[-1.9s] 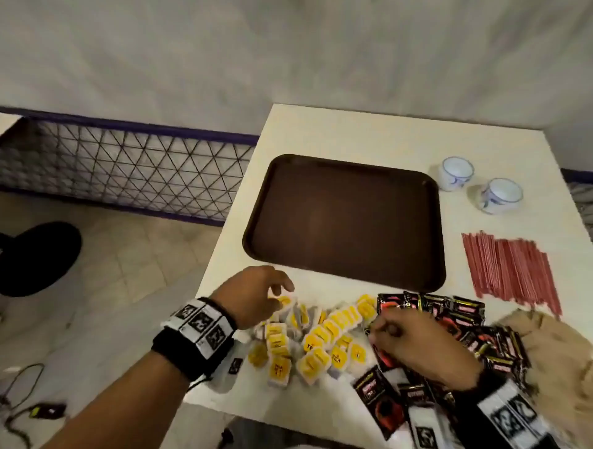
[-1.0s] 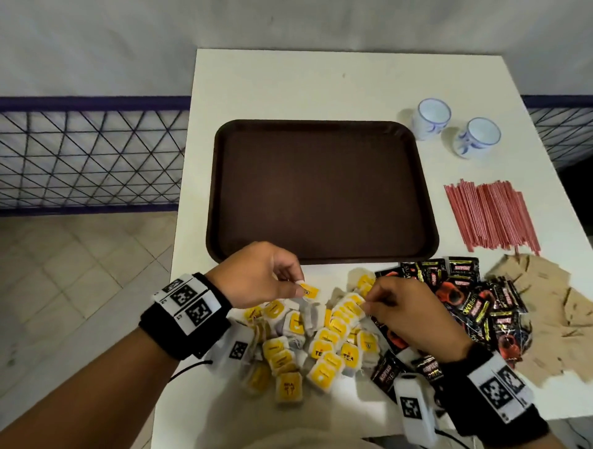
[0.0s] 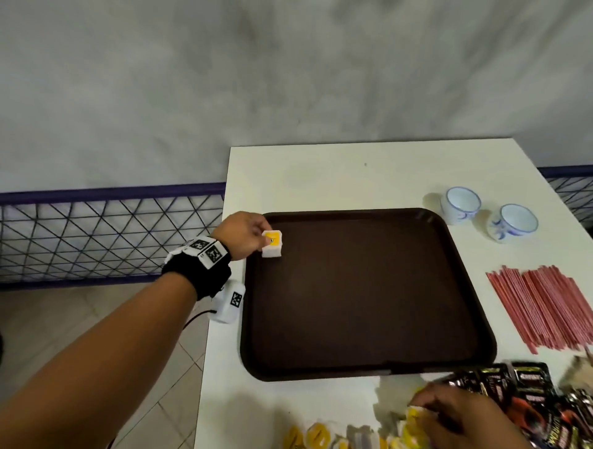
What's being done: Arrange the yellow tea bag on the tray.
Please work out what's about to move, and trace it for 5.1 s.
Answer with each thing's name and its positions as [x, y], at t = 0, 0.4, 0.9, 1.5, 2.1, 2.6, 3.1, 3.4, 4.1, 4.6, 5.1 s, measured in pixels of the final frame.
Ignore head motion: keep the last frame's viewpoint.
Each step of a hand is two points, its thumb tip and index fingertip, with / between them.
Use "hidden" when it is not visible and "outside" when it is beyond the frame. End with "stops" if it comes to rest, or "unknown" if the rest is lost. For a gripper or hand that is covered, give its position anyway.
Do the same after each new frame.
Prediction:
yellow-tagged tea bag: [271, 243] [273, 218] [267, 233] stops
yellow-tagged tea bag: hidden hidden [409, 431] [374, 379] [337, 348] [279, 280] [270, 246] [265, 242] stops
yellow-tagged tea bag: hidden hidden hidden [380, 359] [348, 326] [353, 341] [344, 346] [341, 349] [326, 332] [287, 291] [261, 255]
left hand: [268, 240]/[269, 236] [273, 212]/[267, 212] [265, 230]/[263, 228] [333, 300]/[333, 285] [340, 345]/[343, 316] [280, 275]/[284, 270] [270, 241]/[272, 236] [266, 234]/[267, 229] [278, 237]/[280, 228] [290, 286]/[289, 282] [263, 250]/[263, 243]
right hand: [404, 424]/[406, 408] [426, 445]/[414, 438] [418, 423]/[411, 419] [374, 360]/[376, 361] [340, 328]/[344, 323] [346, 332]/[348, 329] [345, 347]/[342, 335] [342, 351]/[340, 339] [327, 336]/[327, 325] [295, 303]/[300, 287] [385, 384]/[382, 374]

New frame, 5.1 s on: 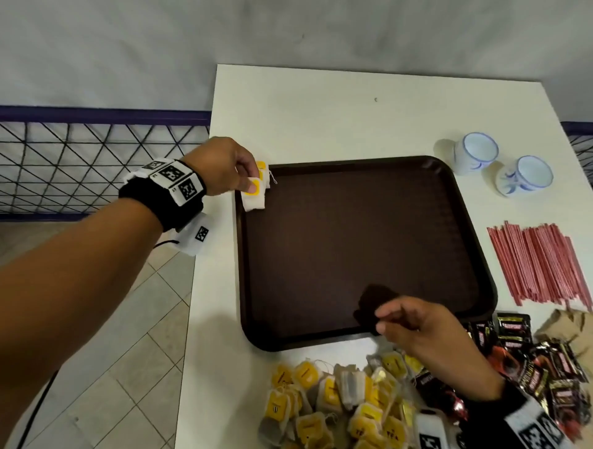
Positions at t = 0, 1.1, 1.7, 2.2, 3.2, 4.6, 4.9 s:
yellow-tagged tea bag: hidden hidden [368, 346] [369, 294] [341, 275] [262, 214] [255, 206]
yellow-tagged tea bag: hidden hidden hidden [372, 328] [317, 264] [230, 216] [228, 215]
left hand: [255, 189]/[255, 181] [284, 199]/[283, 195] [323, 265]/[329, 263] [354, 332]/[368, 297] [316, 275]/[332, 262] [227, 218]/[237, 202] [228, 214]/[225, 191]
right hand: [377, 329]/[376, 320] [351, 422]/[330, 389] [364, 358]/[349, 340] [355, 305]/[355, 282] [338, 277]/[346, 259] [261, 211]/[267, 210] [256, 207]/[261, 206]

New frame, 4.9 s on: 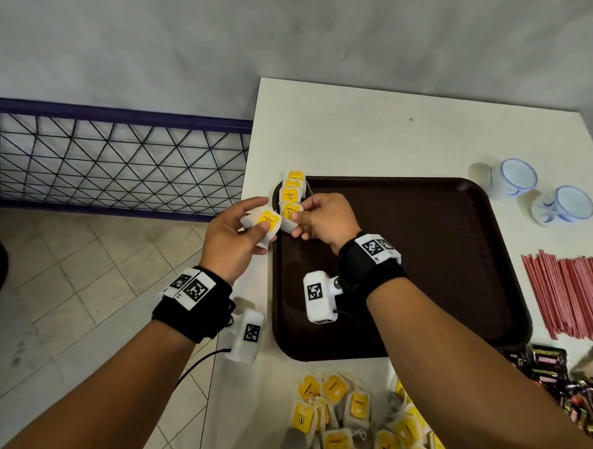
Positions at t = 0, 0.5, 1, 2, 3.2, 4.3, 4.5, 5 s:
yellow-tagged tea bag: [269, 222] [273, 223] [286, 219] [292, 219] [290, 211] stops
yellow-tagged tea bag: [252, 220] [255, 222] [267, 222] [271, 231] [290, 226] stops
yellow-tagged tea bag: [358, 406] [358, 406] [358, 406] [358, 406] [358, 406] [359, 395] [364, 368] [347, 298]
yellow-tagged tea bag: hidden hidden hidden hidden hidden hidden [320, 366] [297, 318]
left hand: [268, 222]/[269, 199] [272, 222]/[269, 212] [278, 218]/[274, 216] [271, 223]/[268, 222] [299, 315]/[295, 318] [326, 405]/[348, 394] [336, 378]/[350, 360] [315, 323]/[324, 301]
right hand: [293, 217]/[297, 216] [295, 210]/[307, 205] [289, 221]/[293, 220] [294, 219]/[296, 217] [293, 226]/[299, 220] [349, 277]/[353, 274] [350, 298]/[349, 295] [337, 308]/[336, 297]

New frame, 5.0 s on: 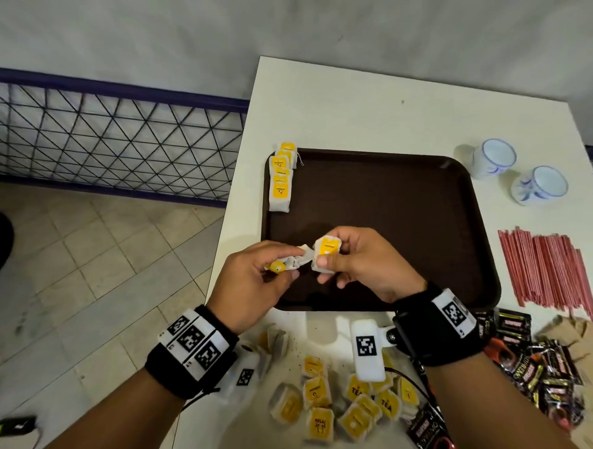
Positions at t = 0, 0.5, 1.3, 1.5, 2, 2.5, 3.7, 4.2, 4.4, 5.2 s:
yellow-tagged tea bag: [326, 252] [292, 215] [278, 210] [277, 202] stops
yellow-tagged tea bag: [302, 256] [284, 250] [279, 244] [277, 239] [277, 240] [296, 243] [295, 227] [278, 219] [277, 217] [279, 212]
yellow-tagged tea bag: [279, 266] [258, 262] [254, 257] [250, 252] [254, 254] [253, 250] [248, 250] [245, 252] [246, 250] [263, 253]
left hand: [295, 272]/[304, 251] [276, 267]/[283, 245] [272, 262]/[277, 239] [271, 257]/[273, 230] [276, 260]/[272, 226] [274, 251]/[272, 232] [270, 250]/[268, 236] [266, 253]/[265, 238] [266, 251]/[265, 237] [274, 260]/[280, 251]
right hand: [316, 259]/[316, 251] [291, 215]/[293, 210] [277, 197]/[290, 194] [291, 211]/[290, 210] [289, 244]/[282, 231] [296, 247]/[294, 239] [298, 223]/[305, 220] [282, 219]/[287, 213] [281, 216]/[286, 210] [281, 247]/[274, 236]

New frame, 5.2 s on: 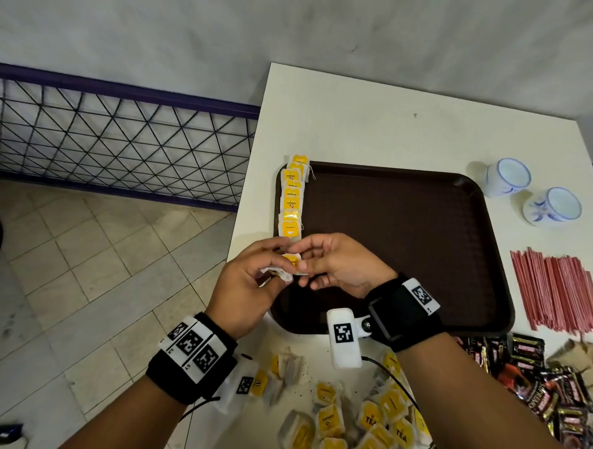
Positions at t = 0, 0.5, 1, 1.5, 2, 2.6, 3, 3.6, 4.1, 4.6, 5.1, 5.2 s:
yellow-tagged tea bag: [292, 261] [309, 243] [292, 253] [291, 244] stops
yellow-tagged tea bag: [276, 273] [259, 263] [258, 265] [267, 266] [284, 264] [292, 254] [291, 260] stops
yellow-tagged tea bag: hidden hidden hidden hidden hidden hidden hidden hidden hidden [325, 381] [308, 354] [308, 352]
left hand: [287, 280]/[295, 273] [276, 267]/[278, 256] [277, 267]/[277, 255] [285, 277]/[282, 240] [294, 283]/[289, 233] [247, 347]/[274, 327] [261, 409]/[316, 386] [301, 414]/[321, 413] [321, 435]/[346, 410] [336, 394]/[342, 372] [329, 367]/[318, 338] [330, 371]/[316, 333]
right hand: [294, 267]/[287, 255] [312, 241]/[316, 239] [296, 247]/[297, 246] [285, 240]/[289, 228] [282, 268]/[287, 260] [293, 252]/[298, 247] [304, 247]/[315, 238] [342, 288]/[353, 284] [358, 337]/[365, 328] [357, 365]/[355, 352] [321, 359]/[319, 343] [312, 353]/[316, 342]

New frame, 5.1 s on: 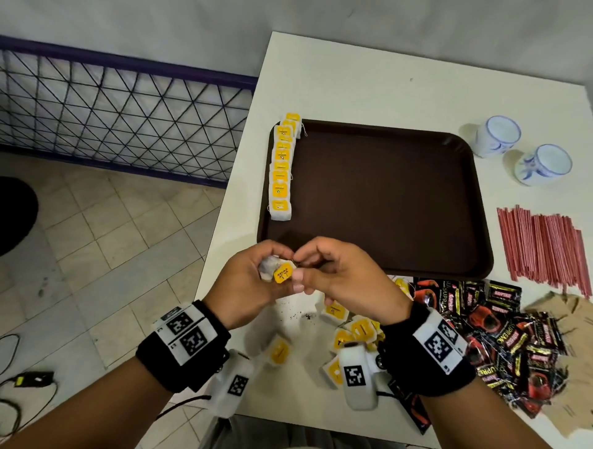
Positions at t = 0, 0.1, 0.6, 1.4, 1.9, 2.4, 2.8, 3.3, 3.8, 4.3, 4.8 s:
yellow-tagged tea bag: [284, 272] [284, 271] [281, 259] [295, 228] [284, 222] [282, 219] [280, 221] [283, 222] [280, 217] [278, 215] [274, 207]
small bunch of yellow-tagged tea bags: [270, 267] [269, 265] [260, 256] [252, 242] [255, 233] [255, 237] [255, 236] [255, 237] [256, 236] [257, 235] [261, 233]
left hand: [302, 287]/[294, 262] [303, 289]/[293, 258] [292, 277]/[284, 248] [256, 245]/[260, 236] [260, 237]/[264, 226] [261, 239]/[263, 229] [261, 239]/[264, 228] [261, 240]/[264, 228] [261, 241]/[264, 228] [261, 240]/[265, 228] [272, 243]/[268, 226]
right hand: [292, 272]/[293, 262] [285, 268]/[291, 262] [282, 272]/[271, 243] [298, 224]/[305, 221] [287, 222]/[287, 216] [284, 217]/[290, 210] [282, 215]/[287, 214] [284, 215]/[288, 213] [286, 211]/[289, 209] [281, 203]/[288, 203] [276, 235]/[268, 222]

